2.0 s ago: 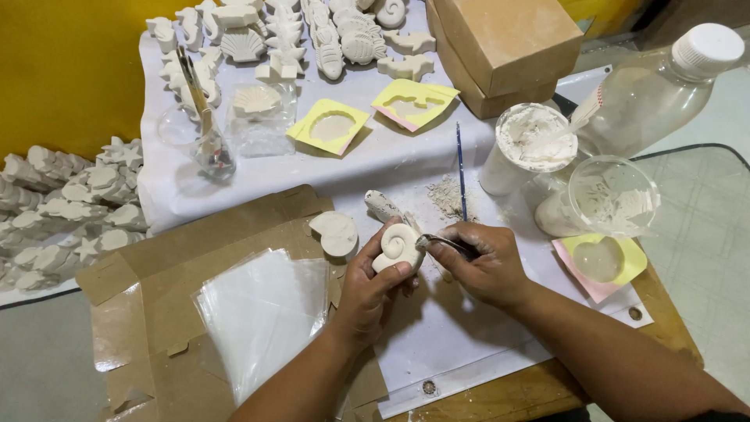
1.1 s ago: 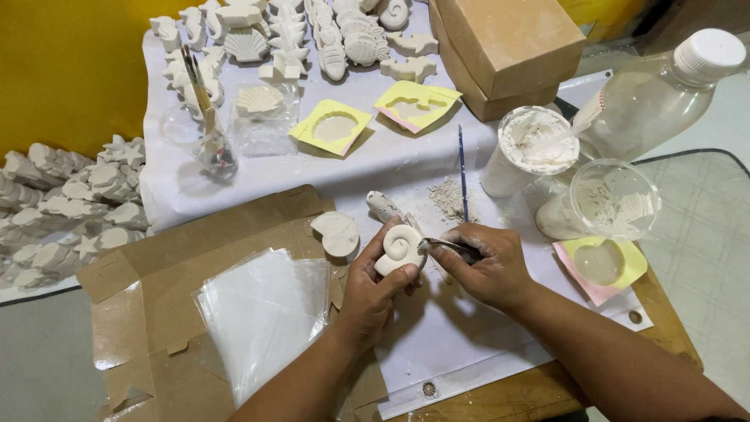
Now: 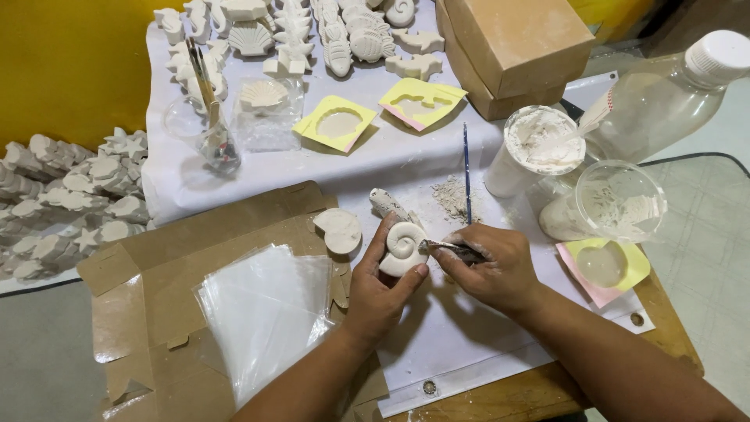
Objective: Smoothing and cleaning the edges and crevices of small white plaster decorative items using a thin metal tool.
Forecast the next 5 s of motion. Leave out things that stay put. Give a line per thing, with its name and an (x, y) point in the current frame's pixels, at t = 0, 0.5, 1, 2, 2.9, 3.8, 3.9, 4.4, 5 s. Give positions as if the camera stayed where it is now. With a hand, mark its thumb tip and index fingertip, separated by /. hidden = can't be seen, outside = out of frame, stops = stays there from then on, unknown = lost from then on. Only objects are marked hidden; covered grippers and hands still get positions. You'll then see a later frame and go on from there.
plaster-stained metal scraping tool: (456, 247) (454, 245) (459, 242) (463, 235) (458, 230) stops
right hand: (440, 249)/(446, 248) (438, 245)/(447, 244) (441, 242)/(452, 240) (447, 235)/(458, 231) (432, 236)/(447, 256) (403, 253)/(426, 262) (418, 243)/(438, 261) (429, 233)/(446, 265) (431, 228)/(447, 257)

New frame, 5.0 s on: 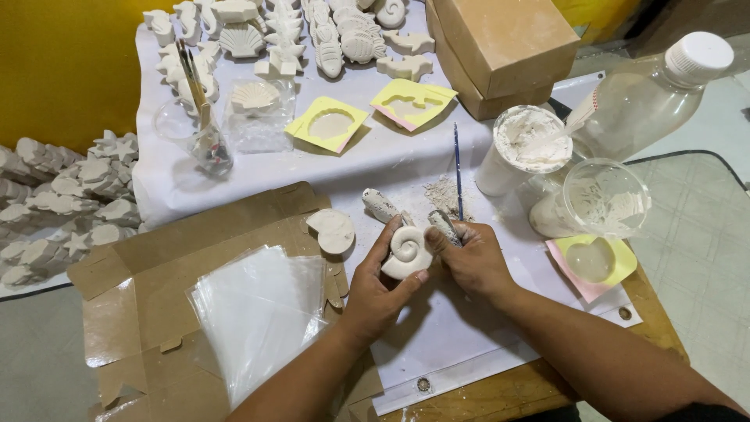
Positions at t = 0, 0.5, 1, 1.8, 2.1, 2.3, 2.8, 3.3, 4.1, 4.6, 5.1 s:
plaster-stained metal scraping tool: (445, 229) (441, 235) (445, 228) (450, 227) (449, 228) (447, 230) (453, 228) (446, 234) (457, 227) (465, 227) (455, 233)
left hand: (421, 277)/(395, 220) (424, 279)/(399, 221) (418, 270)/(393, 220) (416, 268)/(389, 217) (413, 266)/(389, 216) (410, 263)/(389, 215) (408, 261)/(393, 217) (407, 259)/(399, 218) (402, 257)/(390, 216) (415, 271)/(392, 222) (417, 270)/(397, 221)
right hand: (423, 225)/(439, 253) (406, 248)/(428, 256) (420, 224)/(440, 256) (424, 226)/(436, 256) (418, 228)/(434, 245) (406, 244)/(419, 247) (424, 233)/(432, 251) (408, 253)/(418, 245) (428, 225)/(429, 244) (429, 215)/(431, 243) (423, 241)/(422, 230)

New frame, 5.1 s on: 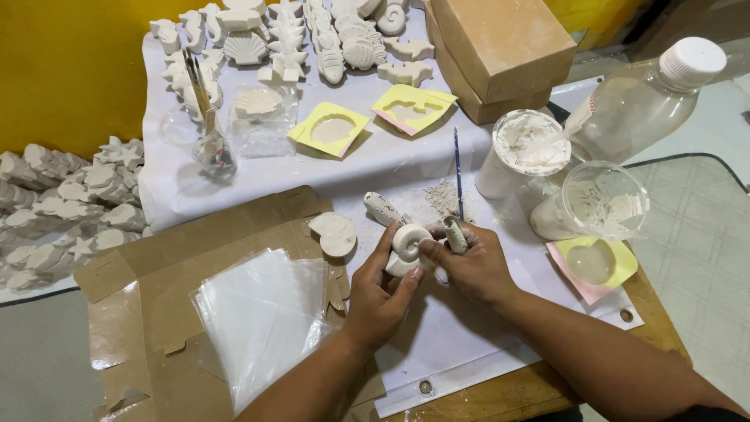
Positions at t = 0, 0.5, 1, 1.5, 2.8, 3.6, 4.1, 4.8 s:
left hand: (418, 272)/(398, 224) (415, 270)/(396, 224) (415, 270)/(396, 224) (412, 266)/(393, 223) (413, 269)/(401, 228) (404, 258)/(390, 225) (426, 274)/(397, 227) (425, 278)/(401, 230)
right hand: (424, 244)/(423, 233) (435, 232)/(425, 231) (425, 242)/(422, 230) (426, 245)/(422, 231) (422, 254)/(421, 241) (435, 224)/(430, 245) (419, 243)/(417, 227) (420, 257)/(419, 237)

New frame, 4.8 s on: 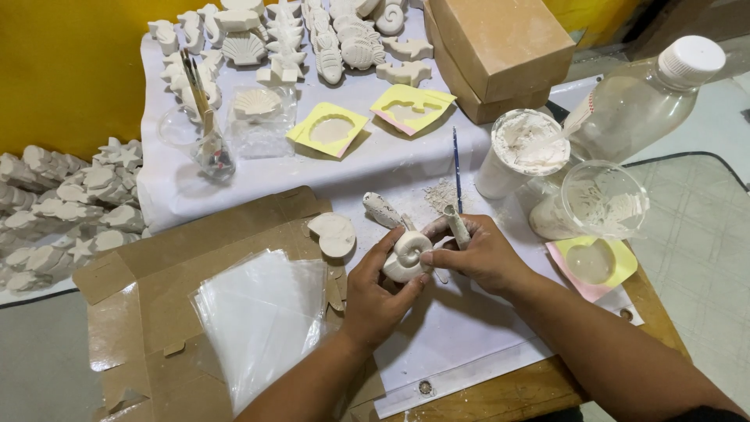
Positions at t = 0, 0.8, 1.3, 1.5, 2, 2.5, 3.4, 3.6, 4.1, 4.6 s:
right hand: (419, 257)/(418, 237) (425, 266)/(427, 245) (428, 268)/(428, 248) (430, 268)/(430, 246) (430, 268)/(433, 245) (432, 268)/(432, 246) (430, 269)/(430, 247) (434, 266)/(430, 244) (433, 270)/(429, 245) (424, 257)/(418, 242)

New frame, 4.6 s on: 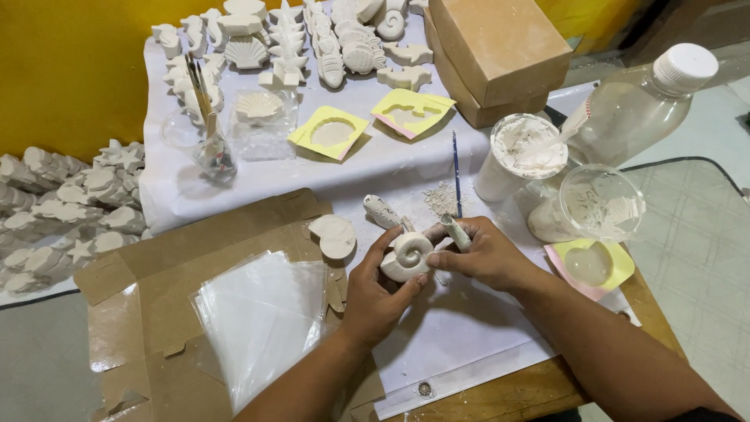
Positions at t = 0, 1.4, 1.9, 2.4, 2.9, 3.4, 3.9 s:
right hand: (424, 259)/(418, 243) (427, 248)/(433, 251) (427, 242)/(430, 251) (428, 240)/(429, 250) (423, 242)/(431, 249) (428, 240)/(436, 254) (430, 239)/(434, 253)

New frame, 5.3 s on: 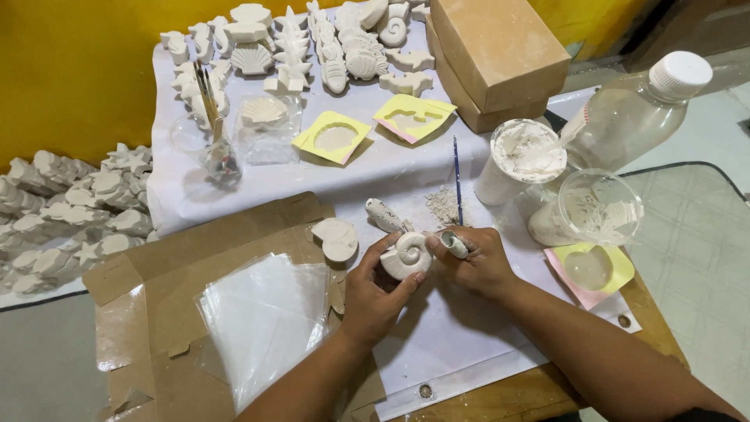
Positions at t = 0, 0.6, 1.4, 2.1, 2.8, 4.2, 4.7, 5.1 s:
right hand: (430, 240)/(448, 264) (423, 250)/(431, 254) (428, 245)/(435, 259) (432, 236)/(428, 232) (423, 249)/(425, 244) (424, 250)/(432, 254) (426, 248)/(451, 263) (423, 254)/(448, 264)

